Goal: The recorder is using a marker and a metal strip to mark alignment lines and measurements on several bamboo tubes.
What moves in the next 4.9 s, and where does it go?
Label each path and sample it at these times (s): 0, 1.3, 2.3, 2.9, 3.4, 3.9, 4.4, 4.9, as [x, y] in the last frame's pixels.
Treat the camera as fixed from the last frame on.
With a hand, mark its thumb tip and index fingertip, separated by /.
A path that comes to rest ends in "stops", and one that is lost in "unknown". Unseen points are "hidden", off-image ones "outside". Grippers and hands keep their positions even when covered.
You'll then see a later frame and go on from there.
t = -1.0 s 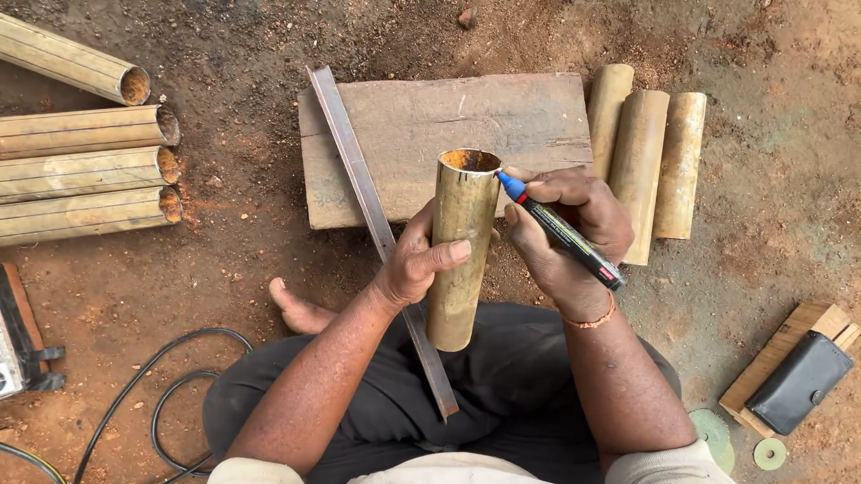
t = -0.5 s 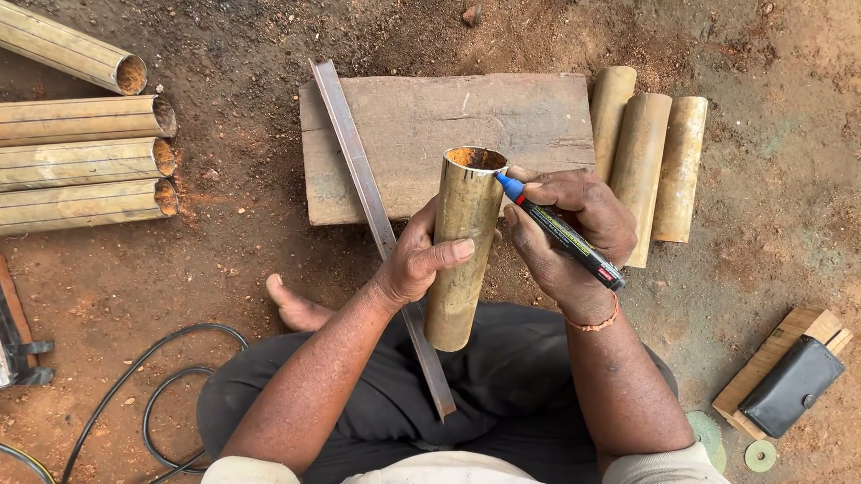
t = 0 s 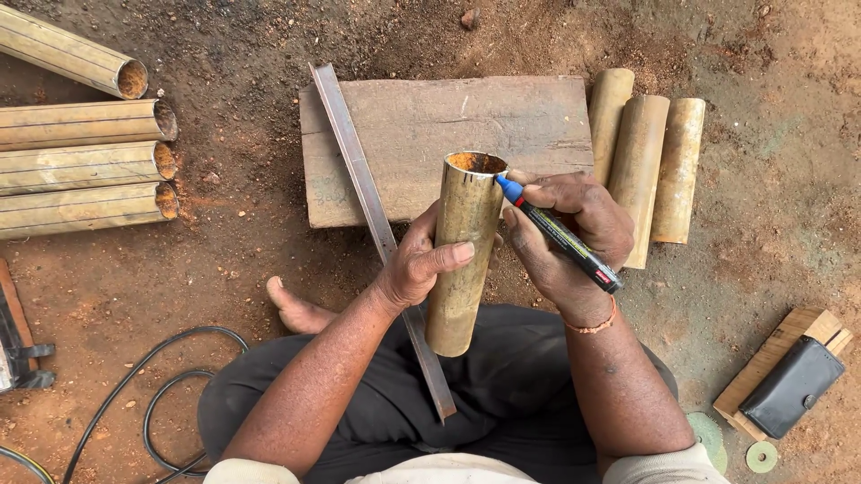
yellowish tube with rusty interior: [463, 254] [457, 262] [454, 262] [429, 275] [422, 274] [427, 276] [422, 275] [417, 278]
black marker with blue tip: [560, 235] [564, 235] [555, 236] [623, 216] [566, 242] [558, 246] [564, 239] [546, 245]
left hand: [467, 252]/[484, 203] [444, 239]/[486, 209] [438, 235]/[483, 208] [393, 228]/[469, 223] [379, 222]/[460, 225] [389, 228]/[465, 229] [380, 222]/[463, 236] [378, 223]/[461, 231]
right hand: [505, 205]/[534, 199] [511, 211]/[536, 203] [505, 209]/[532, 206] [585, 192]/[595, 172] [508, 229]/[531, 208] [503, 225]/[527, 210] [506, 222]/[523, 201] [486, 223]/[510, 207]

